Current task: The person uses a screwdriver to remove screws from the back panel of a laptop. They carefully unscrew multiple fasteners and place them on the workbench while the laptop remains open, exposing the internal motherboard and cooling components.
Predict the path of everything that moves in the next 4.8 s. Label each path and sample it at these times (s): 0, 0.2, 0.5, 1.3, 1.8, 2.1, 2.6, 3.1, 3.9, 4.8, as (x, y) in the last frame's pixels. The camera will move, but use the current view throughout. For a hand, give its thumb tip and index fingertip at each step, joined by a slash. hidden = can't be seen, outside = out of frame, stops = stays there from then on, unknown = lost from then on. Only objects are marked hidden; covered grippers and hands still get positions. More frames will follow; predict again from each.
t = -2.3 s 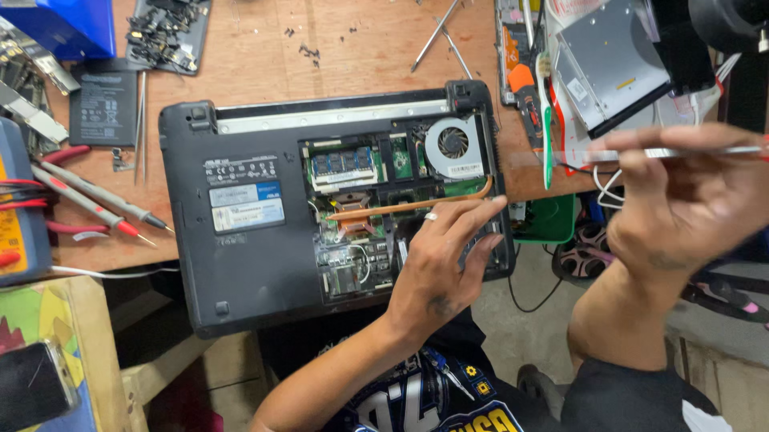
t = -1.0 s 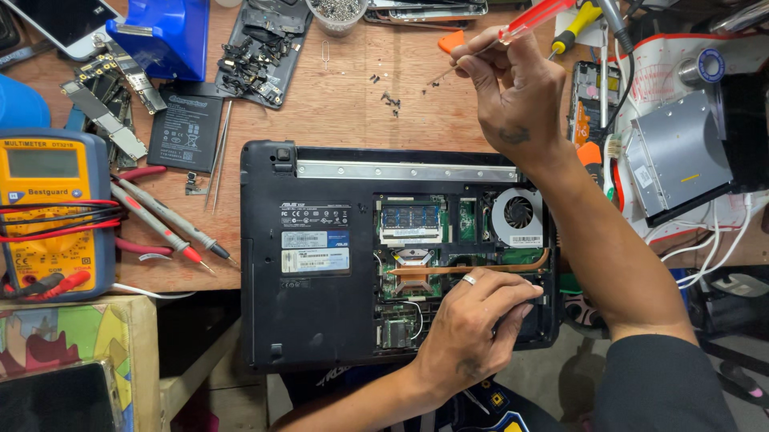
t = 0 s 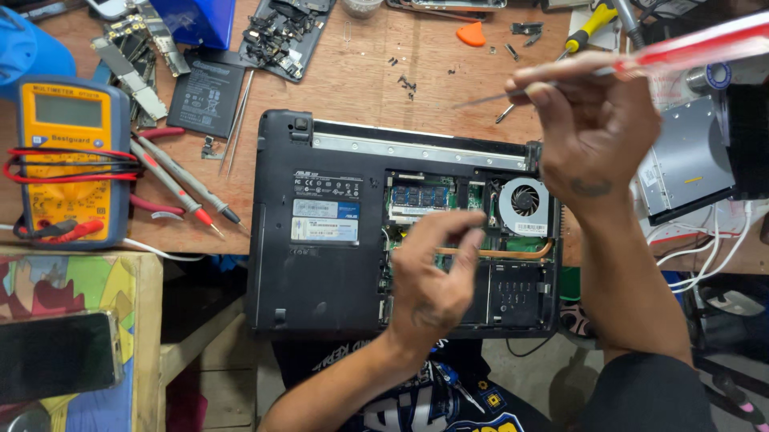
red-handled screwdriver: (625, 66) (658, 137) (673, 227) (725, 322) (696, 384) (684, 337) (622, 333) (570, 315) (538, 312) (535, 295)
left hand: (478, 235)/(480, 218) (454, 211)/(444, 187) (456, 229)/(456, 200) (465, 290)/(476, 289) (475, 294)/(481, 283) (448, 278)/(471, 251) (413, 249)/(419, 235) (408, 252)/(417, 237) (431, 271)/(446, 253) (467, 282)/(484, 270)
right hand: (541, 84)/(562, 74) (570, 139)/(596, 130) (577, 216)/(611, 200) (608, 301)/(645, 291) (580, 324)/(622, 328) (580, 295)/(612, 296) (538, 300)/(563, 297) (504, 300)/(522, 288) (470, 296)/(491, 284) (481, 286)/(478, 278)

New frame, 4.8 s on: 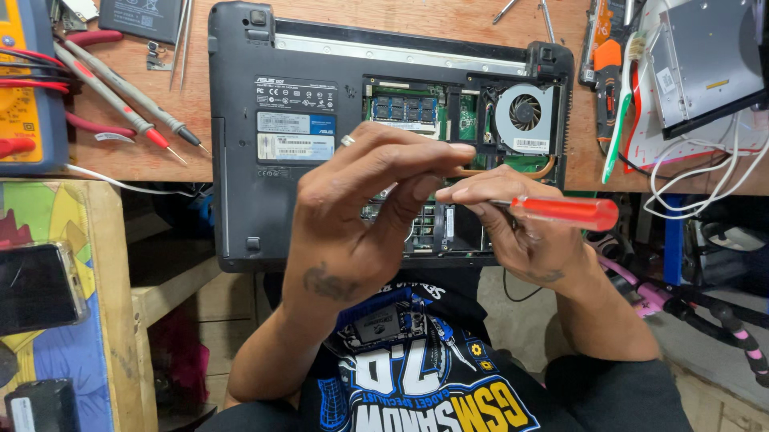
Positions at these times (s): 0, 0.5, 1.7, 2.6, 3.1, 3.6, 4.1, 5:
red-handled screwdriver: (523, 206) (527, 220) (522, 206) (639, 181) (614, 21) outside outside outside
left hand: (441, 175)/(459, 154) (446, 180)/(467, 156) (420, 170)/(433, 153) (389, 161)/(398, 148) (333, 144)/(342, 126) (314, 148)/(334, 126) (324, 149)/(338, 118) (323, 157)/(339, 129)
right hand: (464, 202)/(460, 191) (461, 200)/(470, 194) (455, 199)/(459, 189) (521, 183)/(558, 159) (505, 44)/(531, 31) outside outside outside

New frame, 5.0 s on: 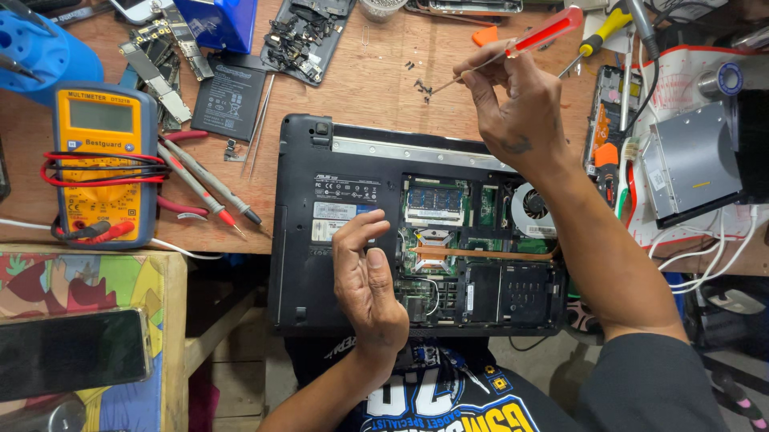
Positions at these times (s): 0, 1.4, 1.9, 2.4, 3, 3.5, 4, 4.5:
red-handled screwdriver: (512, 50) (654, 97) (665, 61) (572, 36) (580, 38) (573, 48) (545, 50) (563, 59)
left hand: (374, 252)/(387, 226) (452, 178)/(438, 151) (407, 123)/(414, 120) (393, 100)/(401, 91) (397, 92)/(399, 84) (435, 97)/(431, 80) (407, 88)/(404, 80) (423, 105)/(418, 89)
right hand: (467, 72)/(477, 61) (561, 120)/(588, 106) (582, 75)/(601, 68) (523, 51)/(536, 45) (530, 51)/(540, 48) (499, 55)/(514, 43) (487, 70)/(499, 62) (494, 71)/(510, 58)

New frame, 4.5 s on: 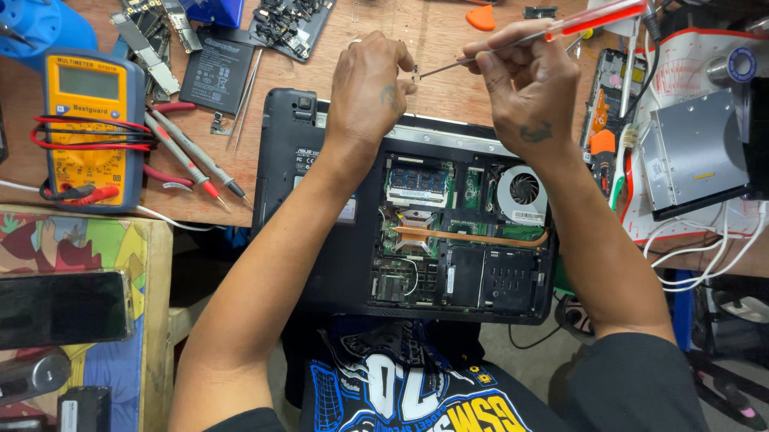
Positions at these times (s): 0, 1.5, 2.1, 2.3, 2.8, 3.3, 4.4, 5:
red-handled screwdriver: (548, 32) (659, 155) (671, 281) (678, 313) (713, 345) (709, 336) (613, 357) (575, 356)
left hand: (412, 85)/(407, 68) (468, 167)/(441, 172) (465, 250)/(441, 253) (464, 271)/(444, 272) (487, 287)/(470, 286) (500, 278)/(482, 275) (455, 325)/(483, 320) (454, 327)/(492, 320)
right hand: (478, 47)/(493, 32) (549, 165)/(568, 154) (557, 263)/(591, 257) (560, 286)/(594, 280) (588, 310)/(621, 302) (586, 302)/(624, 299) (532, 334)/(548, 331) (515, 333)/(517, 331)

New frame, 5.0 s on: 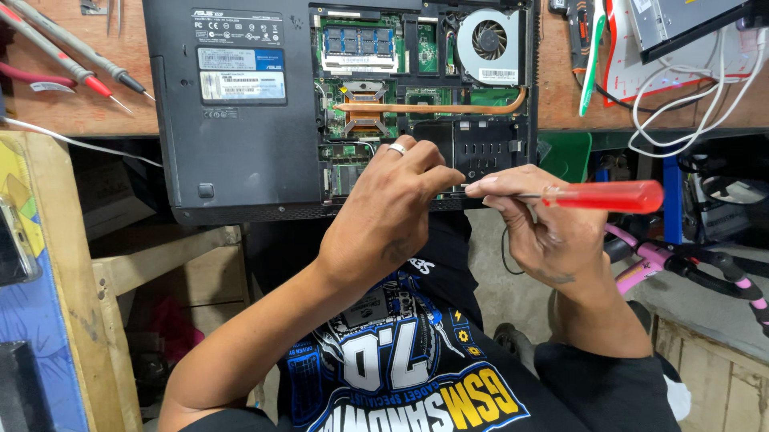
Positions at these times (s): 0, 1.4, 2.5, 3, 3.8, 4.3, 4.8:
red-handled screwdriver: (553, 196) (562, 183) (611, 197) (615, 200) outside outside outside
left hand: (419, 199)/(459, 182) (542, 225)/(613, 137) (542, 270)/(647, 162) (570, 263)/(633, 192) (393, 139)/(405, 113) (387, 132)/(396, 104) (372, 18)/outside
right hand: (486, 190)/(487, 182) (508, 182)/(518, 149) (499, 186)/(521, 146) (511, 179)/(523, 149) outside outside outside

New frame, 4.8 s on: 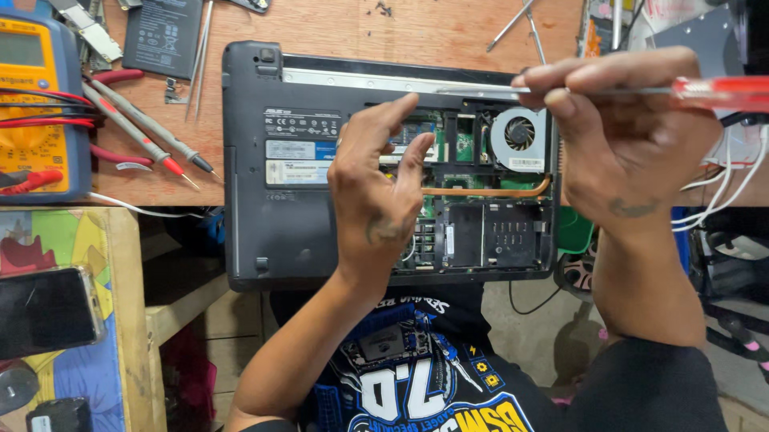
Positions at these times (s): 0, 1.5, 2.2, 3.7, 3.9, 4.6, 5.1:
red-handled screwdriver: (663, 91) outside (681, 237) (693, 74) (683, 70) (682, 68) (667, 68)
left hand: (427, 137)/(413, 97) (563, 200)/(563, 190) (514, 191)/(511, 180) (535, 99)/(552, 53) stops
right hand: (560, 91)/(590, 84) (722, 229)/(763, 223) (567, 216)/(595, 194) (611, 66)/(630, 55) (603, 68)/(623, 54) (606, 61)/(618, 48) (593, 66)/(608, 57)

